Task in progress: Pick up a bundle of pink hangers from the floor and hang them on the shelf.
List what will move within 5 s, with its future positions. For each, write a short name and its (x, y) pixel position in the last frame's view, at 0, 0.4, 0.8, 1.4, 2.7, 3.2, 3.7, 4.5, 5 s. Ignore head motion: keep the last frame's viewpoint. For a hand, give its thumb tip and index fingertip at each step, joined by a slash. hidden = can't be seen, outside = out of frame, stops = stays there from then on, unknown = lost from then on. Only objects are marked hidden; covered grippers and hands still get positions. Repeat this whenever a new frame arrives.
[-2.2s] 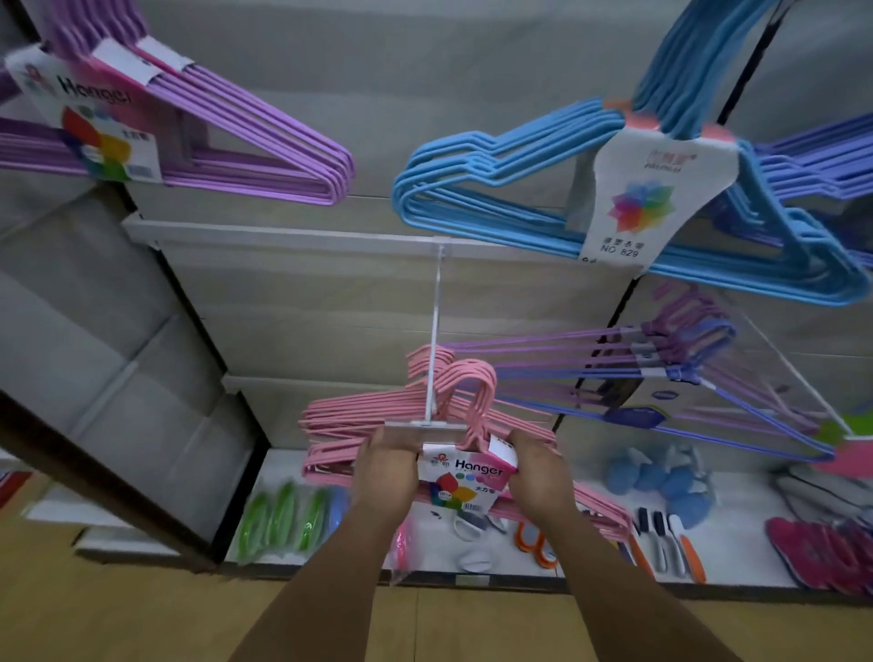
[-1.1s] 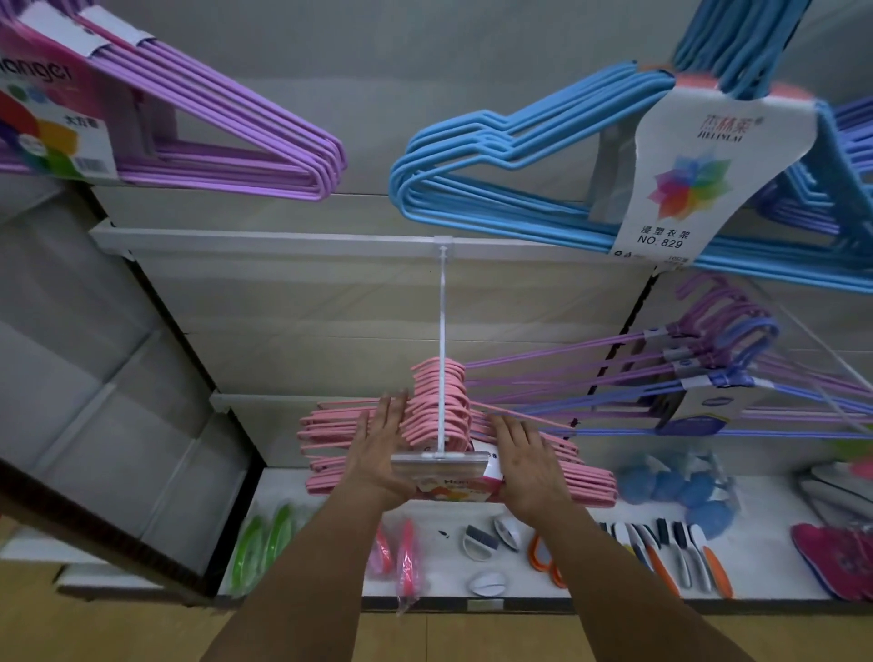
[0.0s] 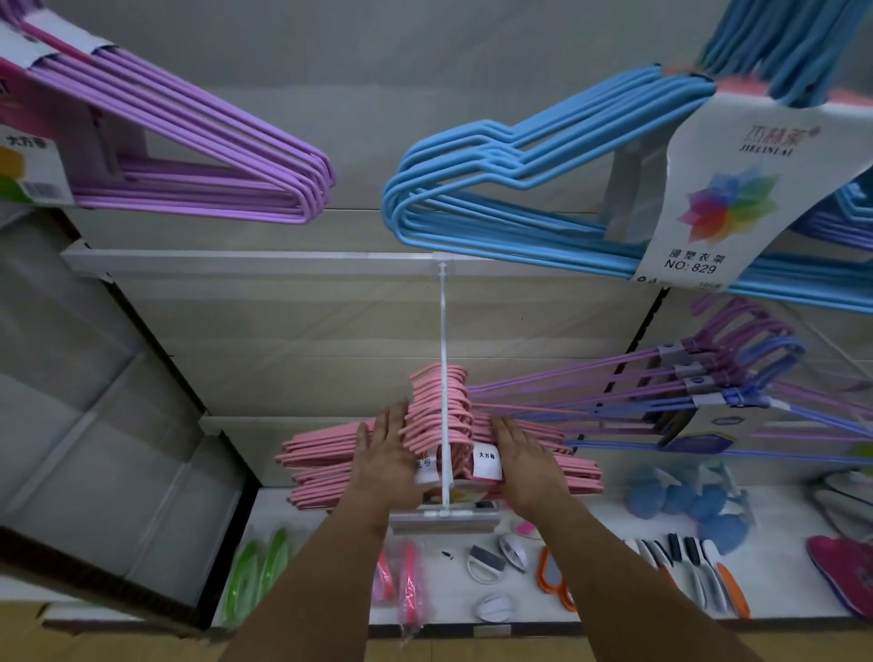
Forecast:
left hand: (439, 482)/(421, 434) (425, 483)/(408, 434) (433, 521)/(423, 474) outside/(615, 559) unknown
right hand: (491, 476)/(494, 407) (496, 502)/(498, 429) (532, 517)/(545, 454) outside unknown

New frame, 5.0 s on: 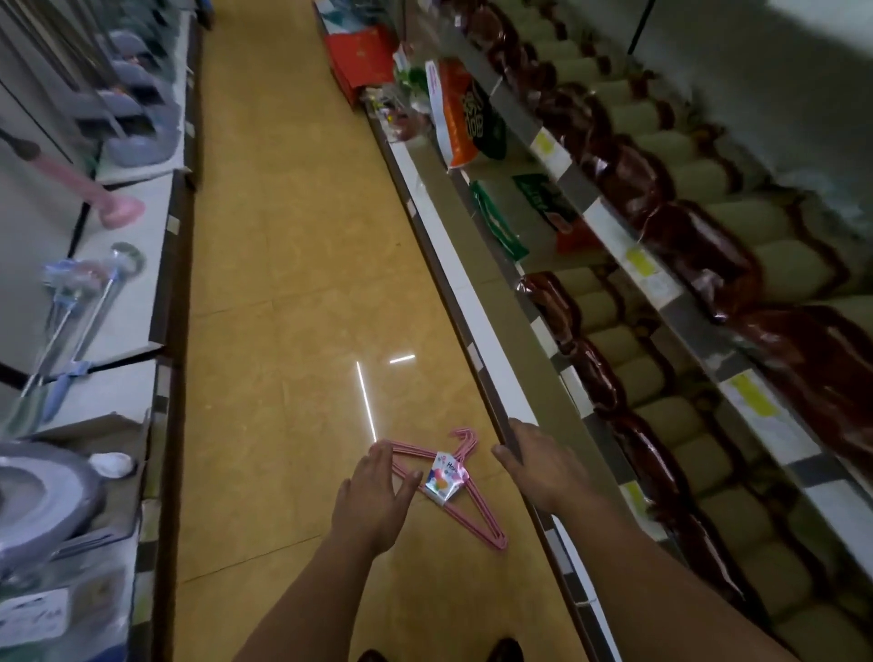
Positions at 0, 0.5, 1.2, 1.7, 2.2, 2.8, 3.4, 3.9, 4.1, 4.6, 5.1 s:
bundle of pink hangers: (445, 478) (445, 478) (447, 476) (428, 479) (408, 452) (265, 431) outside outside hidden hidden hidden
left hand: (416, 468)/(389, 439) (434, 479)/(417, 461) (449, 494)/(439, 480) (427, 490)/(422, 478) (378, 477)/(372, 449) (206, 438)/(200, 440) outside unknown
right hand: (492, 441)/(508, 415) (469, 462)/(479, 451) (471, 490)/(470, 483) (435, 485)/(448, 483) (414, 455)/(427, 438) (304, 405)/(286, 392) (32, 510)/outside outside unknown

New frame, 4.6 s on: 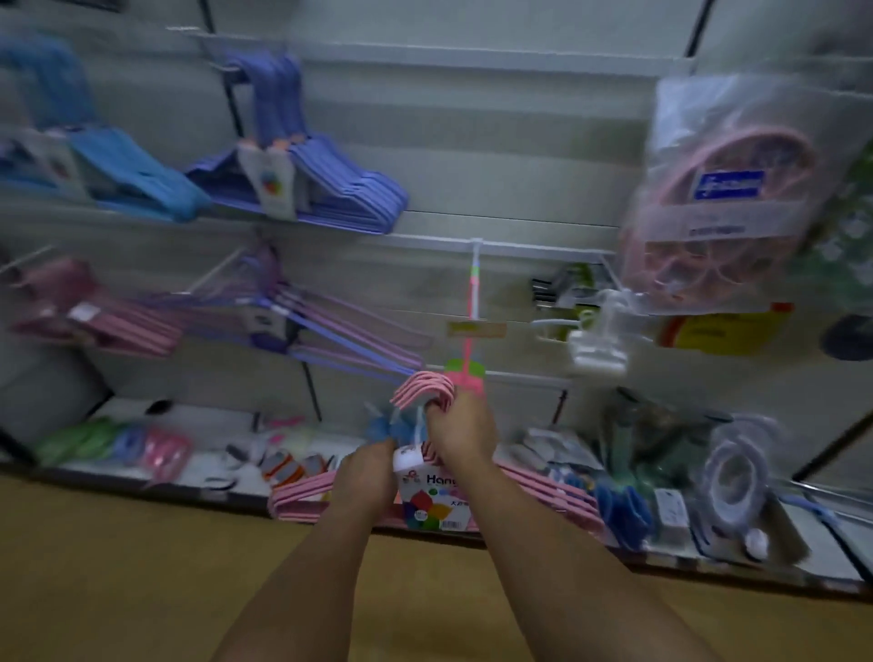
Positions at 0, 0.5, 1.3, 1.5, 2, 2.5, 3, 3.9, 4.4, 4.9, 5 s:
bundle of pink hangers: (71, 321) (71, 321) (71, 321) (71, 321) (71, 321) (71, 321) (71, 321) (71, 321) (54, 298) (72, 296) (69, 295)
bundle of pink hangers: (436, 491) (247, 494) (94, 410) (85, 404) (35, 387) (51, 388) (82, 369) (84, 353) (67, 325) (80, 320) (76, 319)
left hand: (387, 465)/(399, 455) (163, 491)/(182, 476) outside/(9, 389) outside/(4, 385) outside outside/(8, 354) (22, 343)/(43, 338) (30, 336)/(50, 323) (40, 303)/(37, 261) (44, 284)/(47, 256) (30, 282)/(38, 253)
right hand: (433, 397)/(439, 399) (292, 469)/(284, 419) (113, 361)/(110, 360) (95, 358)/(94, 357) (30, 349)/(32, 346) outside/(3, 343) (40, 317)/(59, 310) (52, 322)/(68, 307) (25, 289)/(72, 276) (54, 293)/(93, 271) (58, 295)/(93, 272)

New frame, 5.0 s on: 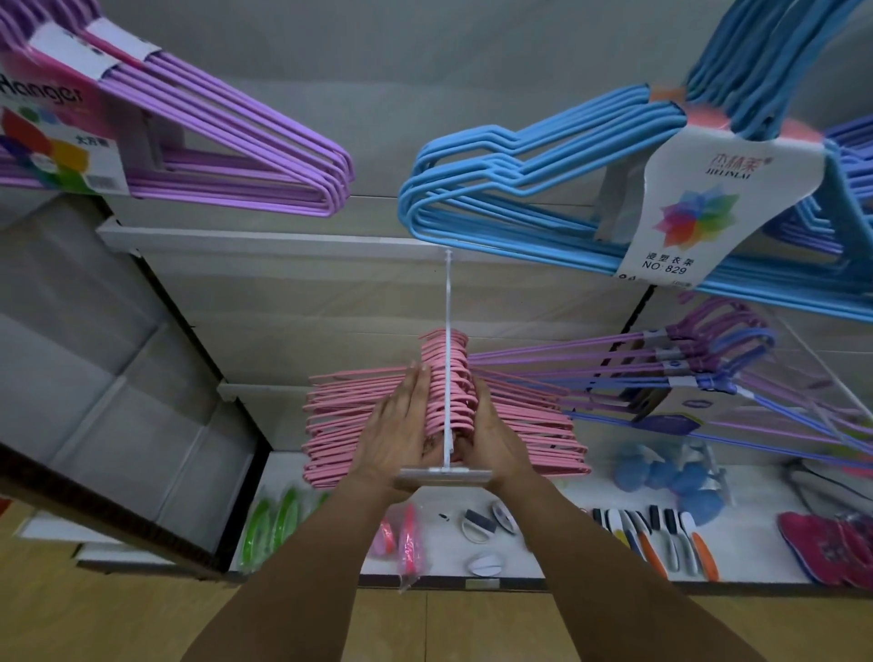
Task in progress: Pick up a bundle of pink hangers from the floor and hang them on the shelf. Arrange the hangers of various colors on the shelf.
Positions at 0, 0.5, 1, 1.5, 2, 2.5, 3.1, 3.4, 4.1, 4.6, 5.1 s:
bunch of thin purple and blue hangers: (689, 396) (689, 396) (689, 396) (689, 396) (689, 396) (689, 396) (689, 396) (689, 396) (698, 384) (683, 379) (681, 370)
left hand: (452, 428)/(421, 361) (444, 426)/(417, 366) (436, 433)/(417, 374) (432, 416)/(419, 356) (434, 413)/(411, 359) (425, 468)/(413, 422) (714, 518)/(664, 464) (738, 459)/(702, 419) (705, 384)/(690, 353) (696, 379)/(690, 340) (701, 362)/(673, 328)
right hand: (443, 424)/(473, 370) (443, 432)/(470, 382) (445, 421)/(469, 367) (434, 410)/(472, 348) (445, 408)/(470, 357) (528, 455)/(549, 408) (870, 551)/(869, 504) outside (771, 406)/(770, 364) (750, 392)/(717, 353) (721, 365)/(701, 341)

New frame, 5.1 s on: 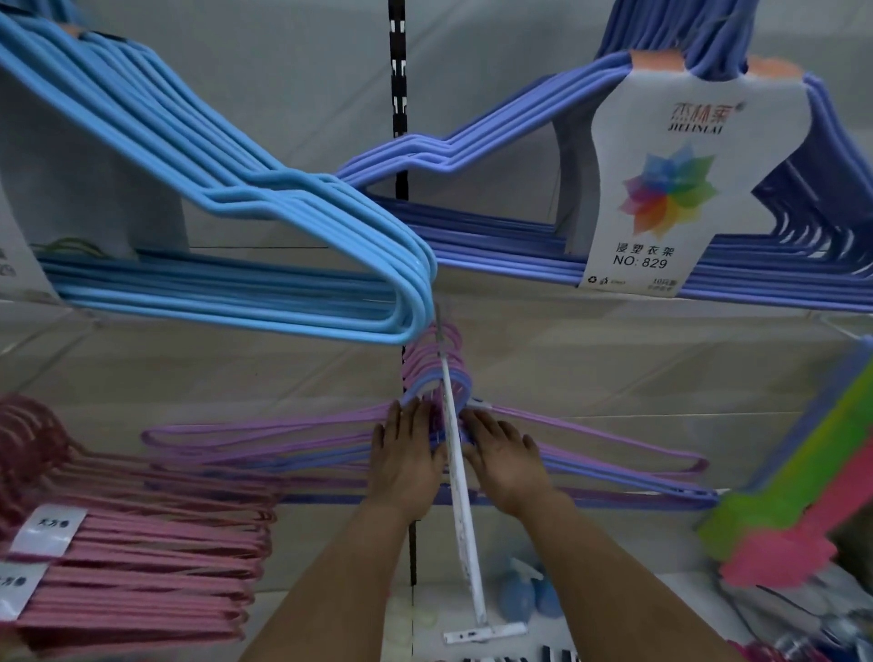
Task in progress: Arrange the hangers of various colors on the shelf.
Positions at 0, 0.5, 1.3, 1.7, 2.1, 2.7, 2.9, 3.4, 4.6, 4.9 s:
bundle of periwinkle hangers: (675, 184) (675, 184) (675, 184) (675, 184) (675, 184) (644, 196) (622, 220) (622, 210) (659, 176) (643, 181)
left hand: (447, 434)/(419, 392) (441, 415)/(415, 380) (446, 417)/(417, 380) (412, 416)/(407, 383) (382, 389)/(378, 432) outside (707, 40)/(615, 13) (683, 74)/(616, 46) outside outside
right hand: (451, 435)/(459, 406) (446, 419)/(472, 381) (461, 424)/(474, 390) (485, 415)/(500, 374) (621, 352)/(610, 364) outside (735, 62)/(729, 41) (721, 63)/(706, 42) outside outside

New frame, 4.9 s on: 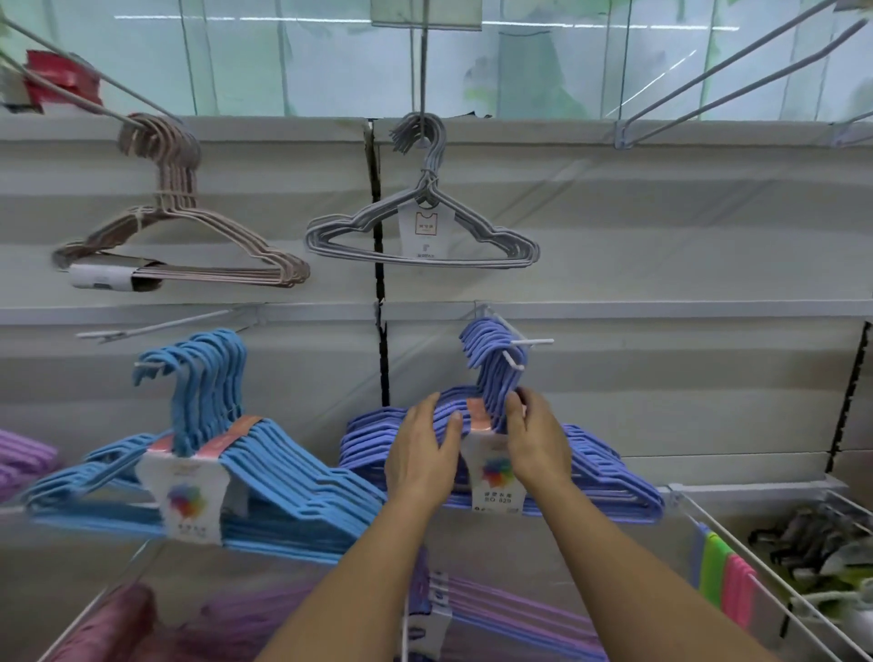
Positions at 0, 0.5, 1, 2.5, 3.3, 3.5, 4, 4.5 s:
bundle of light blue hangers: (187, 496) (187, 496) (187, 496) (188, 510) (183, 508) (185, 510) (136, 512) (74, 523)
left hand: (455, 409)/(434, 387) (287, 430)/(285, 412) (180, 448)/(158, 412) (190, 440)/(195, 417) (195, 435)/(201, 414) (168, 428)/(186, 421) (64, 463)/(90, 459) outside
right hand: (510, 392)/(511, 395) (398, 420)/(415, 419) (227, 421)/(282, 402) (240, 409)/(230, 431) (233, 378)/(253, 406) (246, 420)/(267, 435) (198, 451)/(236, 448) (17, 454)/(50, 456)

